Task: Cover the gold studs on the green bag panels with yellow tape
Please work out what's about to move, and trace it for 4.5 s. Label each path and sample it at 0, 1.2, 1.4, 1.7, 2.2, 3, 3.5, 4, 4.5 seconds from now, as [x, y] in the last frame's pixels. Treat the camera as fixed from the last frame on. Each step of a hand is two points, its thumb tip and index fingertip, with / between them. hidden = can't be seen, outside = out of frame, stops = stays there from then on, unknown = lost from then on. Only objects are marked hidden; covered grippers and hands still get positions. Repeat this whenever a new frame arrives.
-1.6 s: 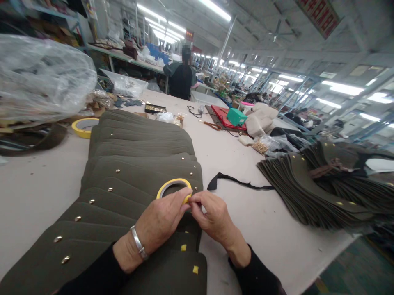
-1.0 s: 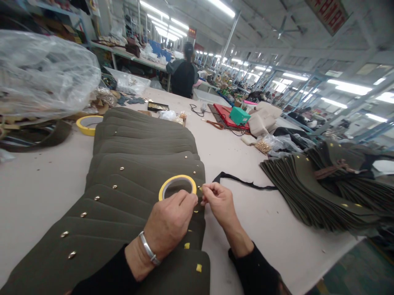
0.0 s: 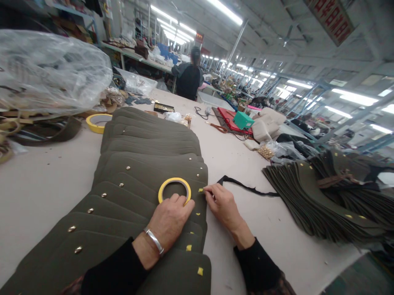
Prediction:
left hand: [185, 208]/[187, 212] [192, 205]/[198, 190] [192, 205]/[196, 203] [191, 203]/[190, 210] [182, 202]/[184, 205] [184, 201]/[185, 204] [185, 198]/[190, 198] [189, 200]/[197, 185] [192, 203]/[197, 190]
right hand: [208, 191]/[203, 192] [200, 205]/[193, 206] [203, 206]/[195, 209] [200, 200]/[197, 202] [197, 199]/[197, 202] [200, 202]/[196, 205] [197, 205]/[194, 210] [203, 203]/[197, 197] [200, 203]/[193, 202]

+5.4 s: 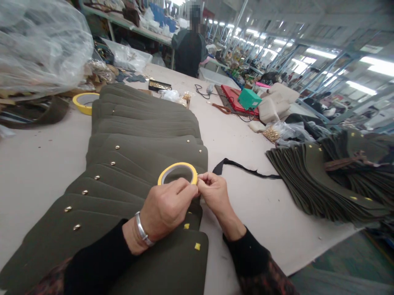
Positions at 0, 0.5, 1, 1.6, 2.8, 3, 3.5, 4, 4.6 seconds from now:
yellow tape roll: [178, 176] [169, 176] [169, 176] [169, 175] [169, 175] [169, 174] [169, 175] [164, 168] [163, 170]
left hand: [190, 191]/[191, 195] [180, 191]/[183, 194] [181, 191]/[183, 193] [181, 190]/[183, 193] [184, 189]/[184, 189] [185, 188]/[183, 189] [185, 188]/[183, 189] [180, 181]/[179, 183] [173, 185]/[176, 189]
right hand: [197, 181]/[197, 183] [198, 177]/[195, 180] [201, 174]/[201, 169] [197, 174]/[197, 180] [197, 249]/[193, 257] [198, 252]/[197, 246] outside [201, 261]/[197, 264] [198, 177]/[196, 178]

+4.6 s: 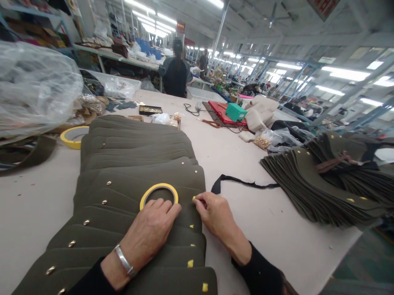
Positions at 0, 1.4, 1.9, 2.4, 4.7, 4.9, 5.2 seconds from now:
yellow tape roll: [159, 199] [159, 196] [164, 208] [166, 207] hidden hidden [166, 200]
left hand: [172, 215]/[175, 218] [172, 212]/[178, 206] [180, 219]/[185, 194] [182, 218]/[186, 221] unknown
right hand: [197, 200]/[195, 202] [199, 204]/[191, 202] [189, 217]/[182, 216] [196, 217]/[191, 222] [198, 205]/[196, 209] [197, 214]/[192, 216] [200, 208]/[194, 205]

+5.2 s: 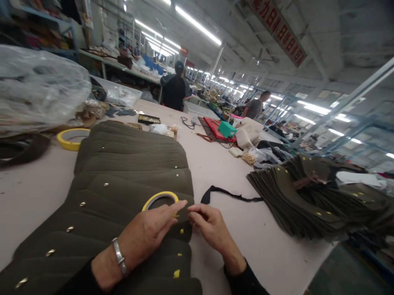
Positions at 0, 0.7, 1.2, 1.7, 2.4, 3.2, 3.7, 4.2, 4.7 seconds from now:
yellow tape roll: [161, 205] [157, 207] [162, 206] [162, 207] [162, 207] [154, 200] [159, 202] [155, 200] [155, 204]
left hand: [175, 217]/[184, 206] [171, 217]/[174, 223] [175, 221]/[176, 226] [173, 225]/[175, 229] [172, 223]/[175, 227] [169, 209]/[174, 206] [170, 213]/[177, 201] [170, 212]/[171, 218] [165, 220]/[168, 223]
right hand: [192, 215]/[186, 212] [185, 217]/[180, 220] [189, 200]/[190, 204] [188, 202]/[185, 206] [187, 205]/[184, 208] [190, 208]/[184, 206] [179, 212]/[174, 214] [179, 208]/[178, 212] [183, 203]/[182, 208]

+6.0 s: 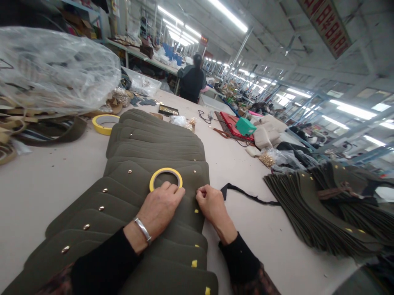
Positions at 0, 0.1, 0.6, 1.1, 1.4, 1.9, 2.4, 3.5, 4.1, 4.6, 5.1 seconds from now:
yellow tape roll: [166, 182] [167, 181] [175, 188] [181, 192] [179, 194] [176, 195] [176, 196] [165, 189] [178, 189] stops
left hand: [177, 197]/[180, 200] [174, 195]/[179, 198] [185, 199]/[190, 200] [191, 204]/[202, 189] [192, 204]/[192, 209] [187, 210]/[189, 215] [187, 213]/[187, 217] [172, 200]/[183, 204] [188, 199]/[197, 181] [189, 203]/[192, 207] [190, 206]/[190, 210]
right hand: [201, 192]/[197, 194] [202, 192]/[198, 194] [207, 206]/[202, 205] [201, 206]/[194, 206] [203, 208]/[197, 210] [201, 192]/[200, 196] [199, 194]/[195, 199] [197, 197]/[194, 197] [200, 204]/[194, 198] [202, 206]/[195, 207] [214, 192]/[212, 196]

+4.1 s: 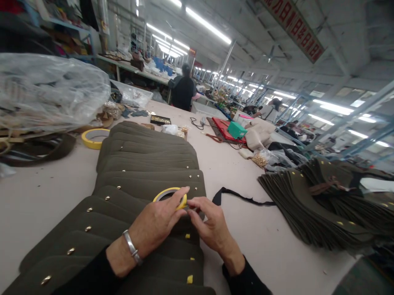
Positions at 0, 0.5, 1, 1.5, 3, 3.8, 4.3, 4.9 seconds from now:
left hand: [181, 209]/[188, 189] [181, 212]/[185, 216] [183, 215]/[184, 220] [182, 217]/[183, 222] [183, 213]/[185, 219] [186, 216]/[192, 210] [187, 216]/[186, 225] [181, 222]/[184, 226]
right hand: [193, 212]/[186, 206] [194, 214]/[188, 215] [206, 198]/[206, 203] [201, 210]/[201, 215] [198, 214]/[197, 221] [195, 216]/[189, 218] [194, 211]/[192, 215] [197, 201]/[195, 203]

